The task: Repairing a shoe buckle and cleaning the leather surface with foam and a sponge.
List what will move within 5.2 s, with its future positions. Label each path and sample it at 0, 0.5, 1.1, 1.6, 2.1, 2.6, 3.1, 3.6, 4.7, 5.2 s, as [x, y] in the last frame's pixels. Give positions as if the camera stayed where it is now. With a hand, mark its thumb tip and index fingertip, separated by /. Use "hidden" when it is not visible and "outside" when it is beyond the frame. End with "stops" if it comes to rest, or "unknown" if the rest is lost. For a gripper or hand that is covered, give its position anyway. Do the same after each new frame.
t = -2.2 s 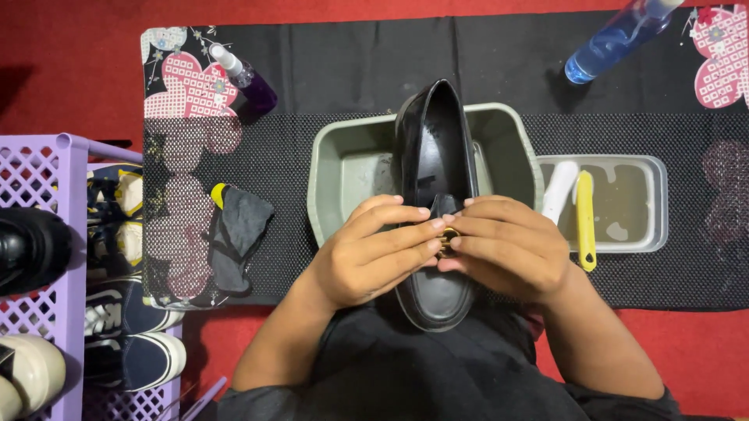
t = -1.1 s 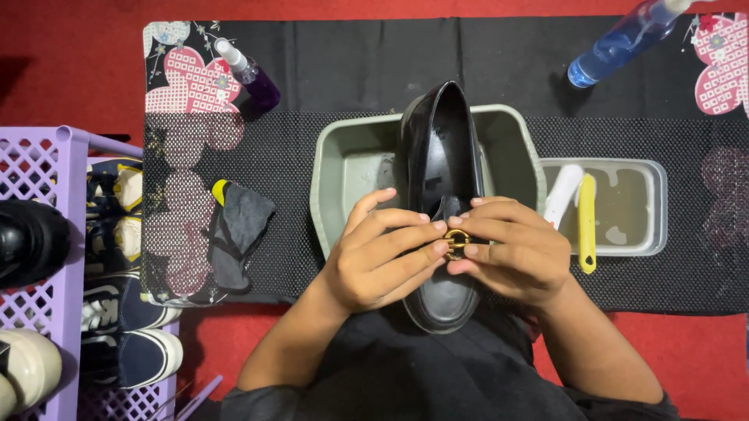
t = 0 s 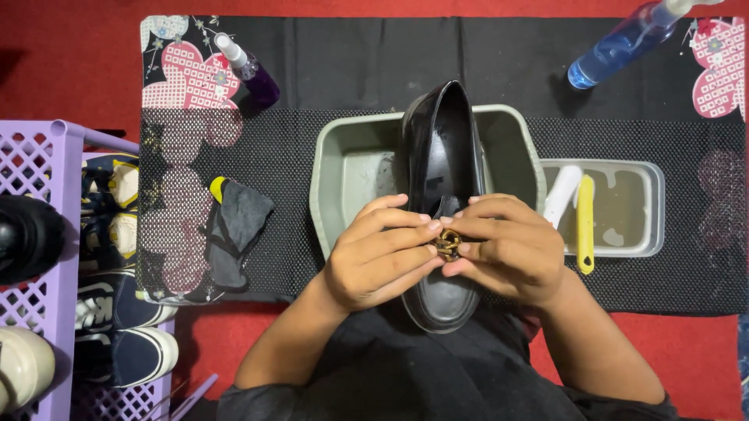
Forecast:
black leather loafer with gold buckle: [442, 206] [443, 208] [442, 209] [441, 210] [441, 209] [448, 209] [451, 209] [452, 211] [447, 222] [448, 221]
left hand: [439, 256]/[438, 254] [442, 256]/[436, 253] [442, 258]/[436, 252] [437, 262]/[423, 251] [420, 254]/[422, 240] [441, 239]/[412, 238] [438, 229]/[444, 224] [465, 276]/[445, 242] [424, 244]/[463, 202] [416, 245]/[460, 221]
right hand: [445, 263]/[457, 249] [455, 263]/[457, 233] [444, 261]/[446, 229] [445, 258]/[449, 227] [475, 256]/[474, 226] [501, 240]/[504, 232] [487, 250]/[509, 237] [492, 247]/[492, 215] [579, 257]/[589, 255] [620, 18]/outside

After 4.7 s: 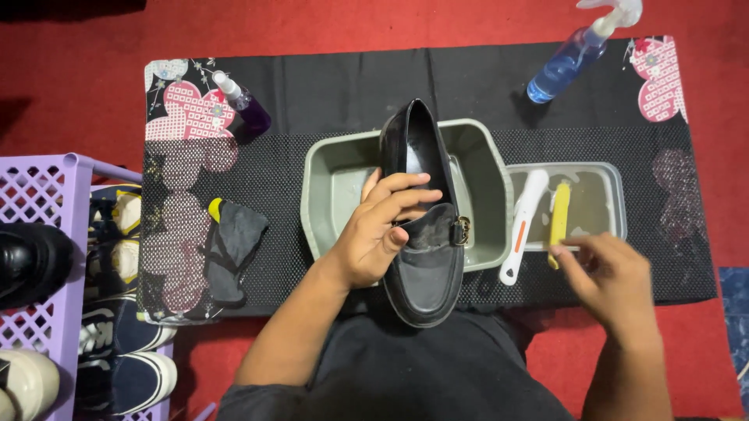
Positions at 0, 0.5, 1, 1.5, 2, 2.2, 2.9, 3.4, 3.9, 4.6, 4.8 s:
blue trigger spray bottle: [566, 63] [570, 62] [571, 249] [551, 278] [550, 278] [596, 143] [549, 100] stops
left hand: [401, 231]/[436, 198] [393, 231]/[435, 215] [389, 234]/[434, 214] [388, 238]/[435, 217] stops
right hand: [553, 250]/[562, 247] [563, 40]/[594, 13] [563, 297]/[529, 231] [492, 310]/[493, 281] [505, 296]/[489, 265] [547, 118]/[575, 81] [598, 168]/[616, 138] [592, 254]/[591, 249] [590, 249]/[587, 248] [590, 254]/[596, 248] [579, 255]/[590, 249]

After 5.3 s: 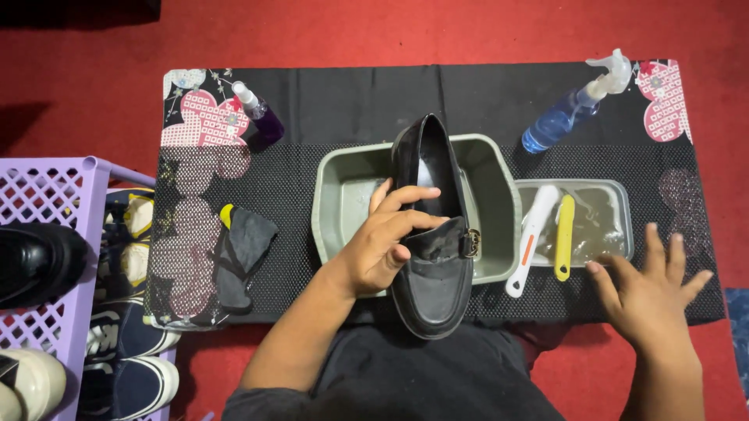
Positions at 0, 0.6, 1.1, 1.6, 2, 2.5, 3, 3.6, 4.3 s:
right hand: [591, 269]/[599, 266] [599, 263]/[609, 247] [603, 244]/[612, 241] [600, 241]/[614, 235] [589, 241]/[609, 237] [617, 219]/[624, 223] [614, 246]/[613, 239] [633, 255]/[642, 259] [629, 252]/[639, 259]

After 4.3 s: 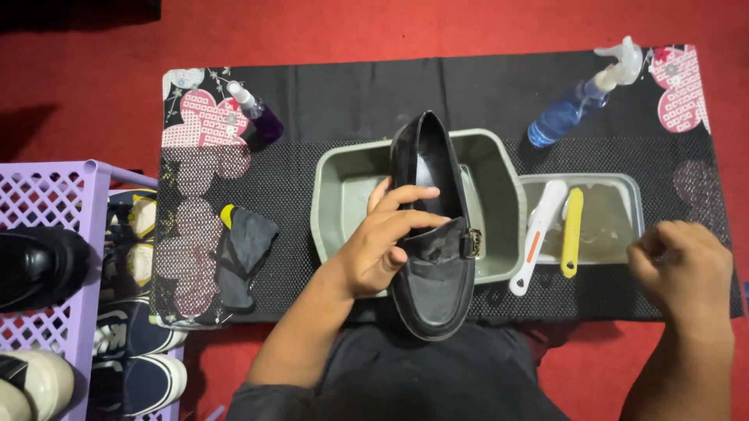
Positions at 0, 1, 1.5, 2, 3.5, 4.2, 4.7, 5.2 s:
yellow-handled brush: [571, 232] [571, 232] [571, 232] [579, 232] [607, 249] [604, 251] [600, 255] [511, 283]
left hand: [400, 254]/[444, 225] [396, 261]/[440, 223] outside [444, 387]/[528, 303] [393, 219]/[460, 194] [427, 223]/[463, 210] [422, 244]/[430, 232] [395, 237]/[448, 239]
right hand: [641, 249]/[652, 257] [614, 227]/[631, 233] [610, 228]/[622, 232] [566, 253]/[572, 244] [600, 275]/[622, 246] [601, 278]/[617, 247] [603, 282]/[615, 250] [541, 291]/[523, 279]

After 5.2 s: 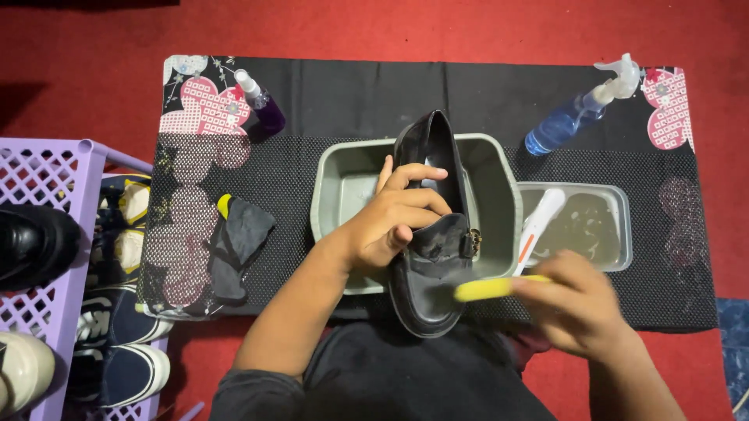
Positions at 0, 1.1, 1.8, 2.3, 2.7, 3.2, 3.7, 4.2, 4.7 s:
yellow-handled brush: [506, 287] [476, 291] [504, 235] [459, 269] [476, 238] [459, 261] [455, 276] [473, 309] [494, 267]
left hand: [404, 233]/[449, 240] [404, 232]/[439, 246] [406, 237]/[453, 235] [402, 238]/[426, 247] [396, 237]/[420, 250] [397, 240]/[401, 250] [396, 237]/[403, 250] [394, 235]/[401, 248] [394, 236]/[415, 252]
right hand: [535, 295]/[518, 283] [508, 284]/[479, 275] [519, 246]/[501, 232] [495, 263]/[467, 258] [495, 247]/[472, 243] [488, 275]/[455, 261] [489, 283]/[456, 273] [496, 309]/[471, 295] [517, 281]/[493, 267]

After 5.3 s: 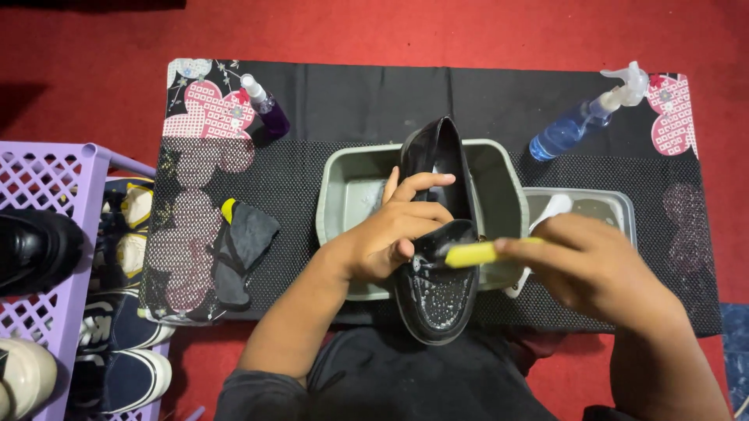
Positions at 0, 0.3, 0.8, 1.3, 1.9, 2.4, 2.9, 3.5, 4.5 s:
yellow-handled brush: [495, 250] [490, 276] [504, 254] [483, 251] [483, 253] [482, 262] [472, 270] [457, 280] [493, 270]
left hand: [406, 248]/[451, 251] [406, 246]/[457, 248] [403, 243]/[451, 250] [408, 268]/[448, 245] [404, 273]/[450, 243] [388, 247]/[445, 242] [384, 234]/[413, 246] [395, 244]/[423, 246] [398, 243]/[460, 241]
right hand: [525, 253]/[499, 247] [517, 276]/[492, 266] [521, 264]/[499, 251] [504, 258]/[486, 243] [505, 258]/[484, 246] [511, 269]/[485, 258] [495, 281]/[467, 270] [486, 293]/[456, 278] [513, 271]/[490, 259]

